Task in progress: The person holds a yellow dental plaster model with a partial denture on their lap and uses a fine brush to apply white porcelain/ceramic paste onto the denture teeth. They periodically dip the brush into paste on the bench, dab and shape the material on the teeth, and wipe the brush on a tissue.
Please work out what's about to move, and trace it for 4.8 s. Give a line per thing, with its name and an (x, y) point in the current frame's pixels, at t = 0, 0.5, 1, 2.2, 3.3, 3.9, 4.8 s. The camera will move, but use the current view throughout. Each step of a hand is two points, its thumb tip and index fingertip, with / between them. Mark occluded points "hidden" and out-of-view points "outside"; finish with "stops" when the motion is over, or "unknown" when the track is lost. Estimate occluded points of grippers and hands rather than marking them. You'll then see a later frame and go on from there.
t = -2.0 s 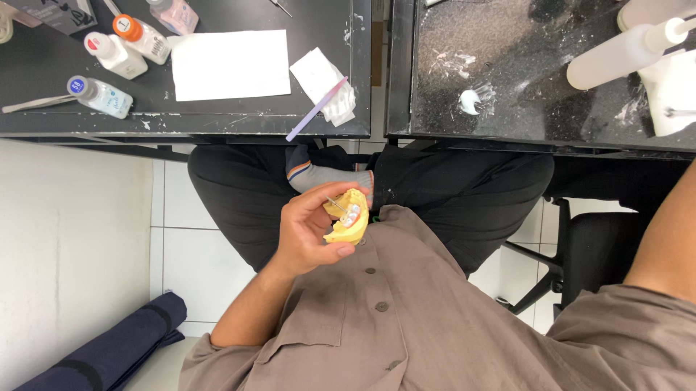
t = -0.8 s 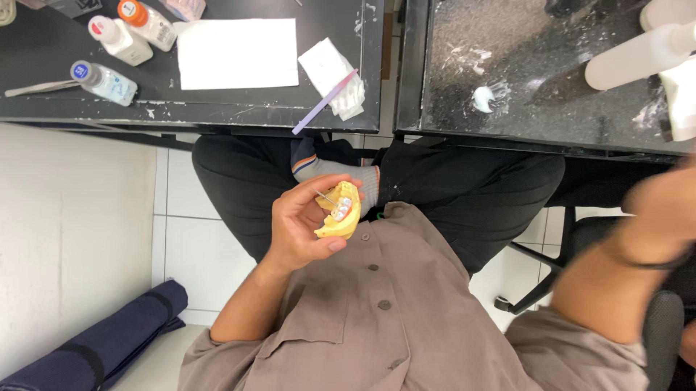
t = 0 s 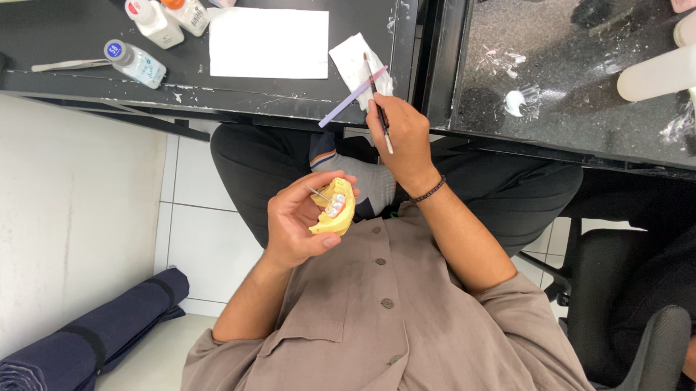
yellow dental plaster model with denture: (335, 207) (338, 209) (349, 209) (355, 208) (387, 223) (391, 229) (391, 231)
fine black brush with white end: (378, 104) (433, 136) (551, 155) (614, 147) (503, 268) (487, 259) (486, 270)
left hand: (339, 236)/(339, 172) (342, 240)/(342, 173) (351, 241)/(354, 172) (357, 241)/(359, 173) (387, 258)/(397, 190) (391, 266)/(404, 198) (392, 266)/(404, 197)
right hand: (371, 106)/(376, 100) (432, 122)/(432, 117) (544, 140)/(548, 147) (567, 117)/(570, 130) (460, 257)/(470, 245) (442, 252)/(452, 244) (440, 257)/(449, 250)

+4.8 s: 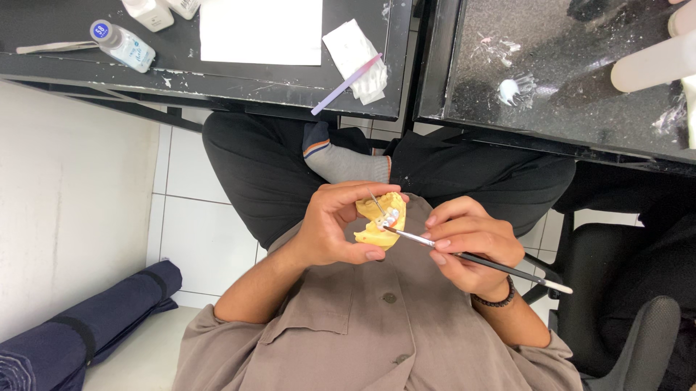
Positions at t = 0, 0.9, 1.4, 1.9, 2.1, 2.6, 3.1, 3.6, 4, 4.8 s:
fine black brush with white end: (477, 260) (489, 268) (475, 273) (480, 271) (486, 270) (492, 271) (497, 272) (500, 272) (498, 260) (481, 275)
right hand: (431, 247)/(440, 239) (435, 250)/(445, 243) (430, 256)/(434, 255) (428, 253)/(438, 249) (435, 253)/(445, 247) (437, 251)/(444, 243) (439, 250)/(447, 240) (446, 251)/(453, 243) (446, 240)/(451, 232) (429, 253)/(440, 250)

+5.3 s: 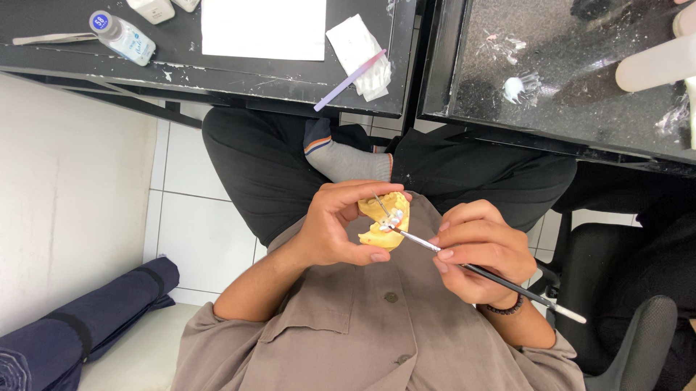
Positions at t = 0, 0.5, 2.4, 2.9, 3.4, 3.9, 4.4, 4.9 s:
yellow dental plaster model with denture: (386, 219) (387, 220) (364, 202) (357, 197) (346, 190) (323, 191) (323, 192) (338, 191)
fine black brush with white end: (486, 274) (480, 274) hidden hidden hidden (376, 88) (376, 101) (473, 174)
left hand: (386, 259)/(400, 185) (387, 258)/(400, 186) (368, 236)/(372, 169) (362, 230)/(365, 161) (350, 225)/(349, 154) (329, 225)/(325, 154) (329, 226)/(325, 155) (352, 225)/(337, 154)
right hand: (433, 253)/(444, 249) (444, 261)/(445, 251) (694, 139)/outside unknown

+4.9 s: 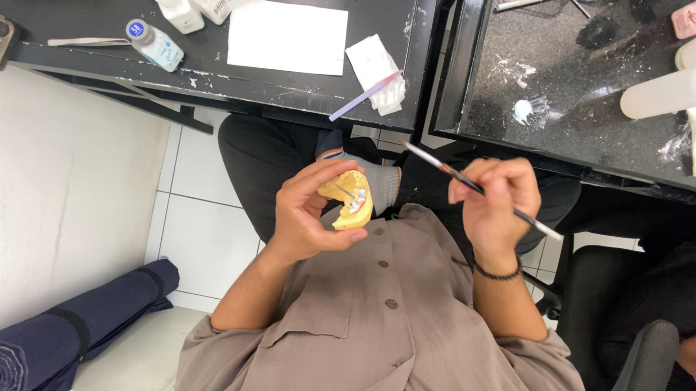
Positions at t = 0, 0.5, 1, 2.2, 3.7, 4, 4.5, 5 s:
yellow dental plaster model with denture: (350, 200) (380, 231) (388, 242) (384, 250) (391, 234) (389, 201) (424, 219) (412, 216)
fine black brush with white end: (482, 190) (474, 281) (490, 300) (481, 310) (495, 289) (458, 249) (496, 244) (526, 249)
left hand: (363, 234)/(351, 165) (372, 260)/(400, 198) (381, 276)/(411, 210) (370, 281)/(409, 220) (398, 282)/(401, 189) (415, 231)/(388, 159) (401, 234)/(412, 195) (408, 247)/(412, 189)
right hand: (496, 181)/(486, 178) (436, 256)/(451, 248) (438, 263)/(453, 258) (424, 270)/(443, 268) (464, 268)/(472, 254) (416, 234)/(426, 195) (457, 212)/(451, 192) (510, 221)/(481, 195)

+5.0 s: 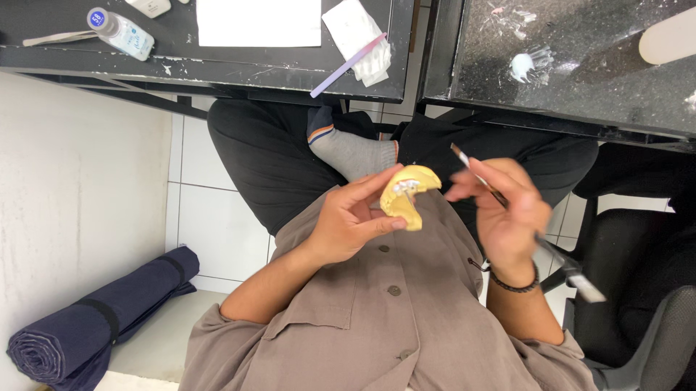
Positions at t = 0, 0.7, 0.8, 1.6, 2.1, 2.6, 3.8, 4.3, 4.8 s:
fine black brush with white end: (526, 223) (513, 266) (512, 266) (522, 267) (506, 269) (503, 268) (523, 271) (514, 266) (476, 273)
left hand: (402, 226)/(404, 165) (400, 217)/(399, 174) (400, 217)/(399, 174) (403, 218)/(402, 173) (405, 223)/(402, 170) (402, 226)/(401, 173) (393, 212)/(405, 183) (400, 231)/(402, 170) (403, 233)/(404, 166)
right hand: (508, 193)/(477, 166) (451, 217)/(468, 219) (448, 217)/(465, 220) (455, 217)/(471, 218) (442, 219)/(459, 218) (441, 224)/(454, 219) (451, 228)/(468, 225) (457, 224)/(475, 220) (428, 228)/(445, 223)

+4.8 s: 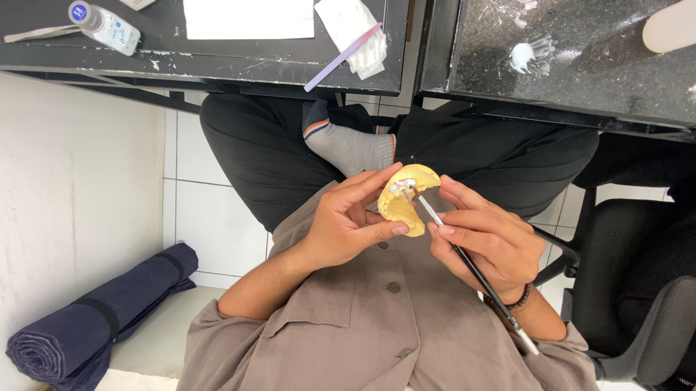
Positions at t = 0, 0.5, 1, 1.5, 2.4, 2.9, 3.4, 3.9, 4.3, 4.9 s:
fine black brush with white end: (475, 270) (481, 271) (491, 280) (491, 278) (493, 278) (523, 279) (520, 280) (531, 277) (538, 269) (529, 270)
left hand: (402, 230)/(402, 162) (403, 233)/(402, 166) (404, 236)/(404, 168) (404, 235)/(404, 169) (405, 236)/(403, 171) (395, 217)/(406, 185) (397, 218)/(408, 186) (397, 230)/(407, 181) (401, 238)/(411, 178) (401, 230)/(410, 181)
right hand: (426, 225)/(444, 220) (430, 224)/(448, 222) (437, 225)/(457, 226) (435, 224)/(455, 225) (438, 224)/(458, 225) (454, 229)/(469, 227) (452, 229)/(468, 229) (463, 229)/(477, 230) (465, 223)/(477, 224) (455, 224)/(465, 220)

